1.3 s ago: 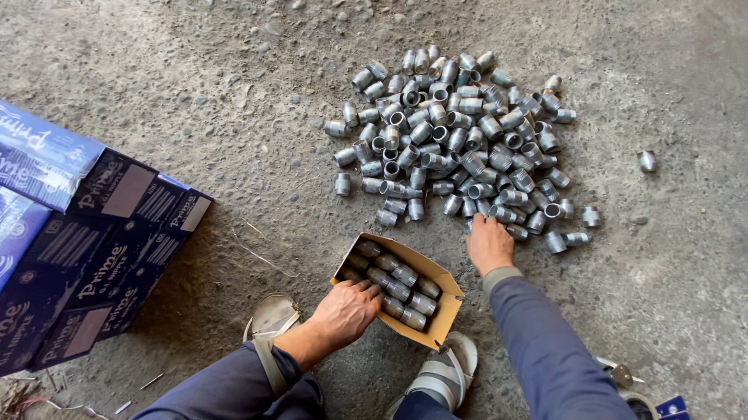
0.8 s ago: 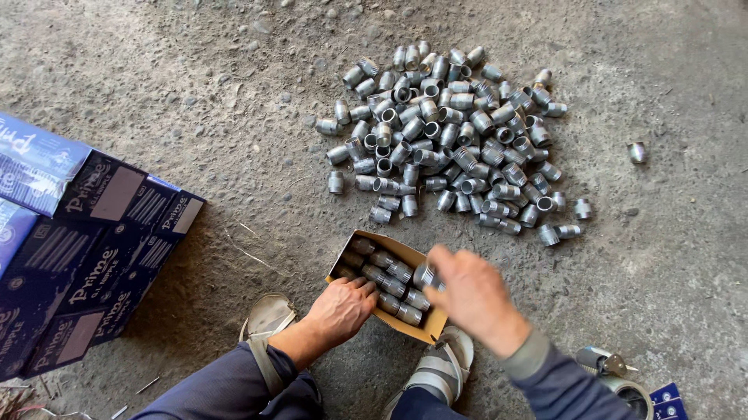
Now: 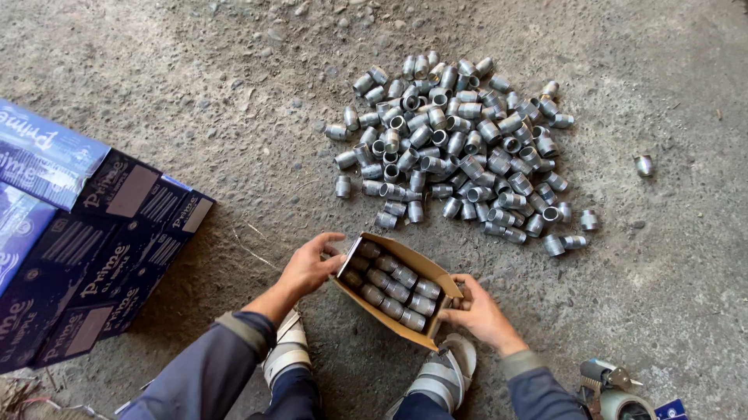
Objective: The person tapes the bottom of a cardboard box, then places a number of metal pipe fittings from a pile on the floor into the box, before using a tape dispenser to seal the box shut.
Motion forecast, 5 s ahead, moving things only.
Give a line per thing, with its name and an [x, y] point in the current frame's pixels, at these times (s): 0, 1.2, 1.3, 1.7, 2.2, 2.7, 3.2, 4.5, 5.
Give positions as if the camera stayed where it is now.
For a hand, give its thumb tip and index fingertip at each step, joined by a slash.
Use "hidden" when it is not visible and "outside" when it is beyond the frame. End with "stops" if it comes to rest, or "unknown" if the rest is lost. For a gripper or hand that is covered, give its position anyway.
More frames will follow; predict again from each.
small blue cardboard box: [395, 289] [393, 293] [395, 294] [396, 290] [399, 287] [389, 239] [393, 238] [398, 246] [398, 247]
handheld tape dispenser: [615, 394] [615, 394] [615, 394] [615, 394] [615, 394] [615, 394] [615, 394] [523, 201] [328, 156]
metal pipe fitting: [459, 303] hidden hidden [518, 351] stops
left hand: [344, 256]/[345, 238] [355, 270]/[362, 259] [355, 270]/[362, 261] [375, 298]/[370, 259] [375, 281]/[412, 254] [387, 257]/[411, 224] [416, 261]/[413, 224] [430, 267]/[414, 220] [427, 267]/[411, 222]
right hand: [438, 317]/[442, 286] [450, 300]/[415, 281] [445, 312]/[414, 283] [407, 324]/[410, 301] [400, 323]/[415, 279] [390, 278]/[409, 235] [405, 286]/[416, 240] [496, 254]/[500, 248] [365, 196]/[381, 178]

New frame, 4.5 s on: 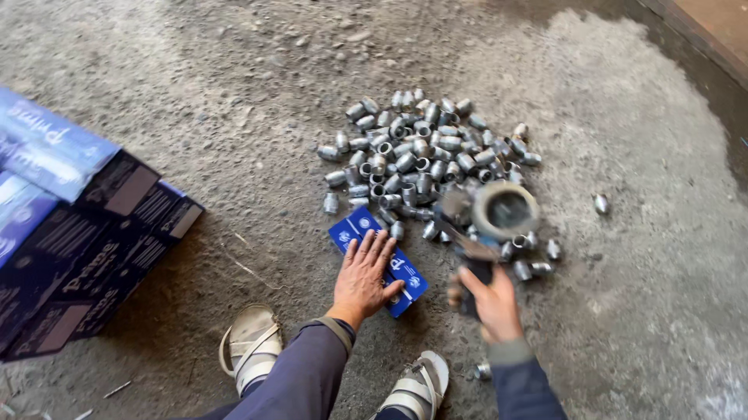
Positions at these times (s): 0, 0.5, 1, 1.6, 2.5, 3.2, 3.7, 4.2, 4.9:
handheld tape dispenser: [489, 222] [322, 171] [334, 197] [364, 236] [442, 340] [468, 361] hidden hidden outside
left hand: [406, 282]/[393, 237] [403, 282]/[391, 239] [403, 284]/[388, 246] [399, 321]/[401, 308] [389, 269]/[384, 232] [393, 246]/[365, 206] [426, 308]/[417, 251] [426, 300]/[419, 256] [354, 248]/[347, 219]
right hand: [466, 271]/[470, 266] [350, 211]/[365, 196] [370, 245]/[377, 230] [391, 284]/[397, 275] [457, 383]/[467, 367] [489, 411]/[493, 384] unknown

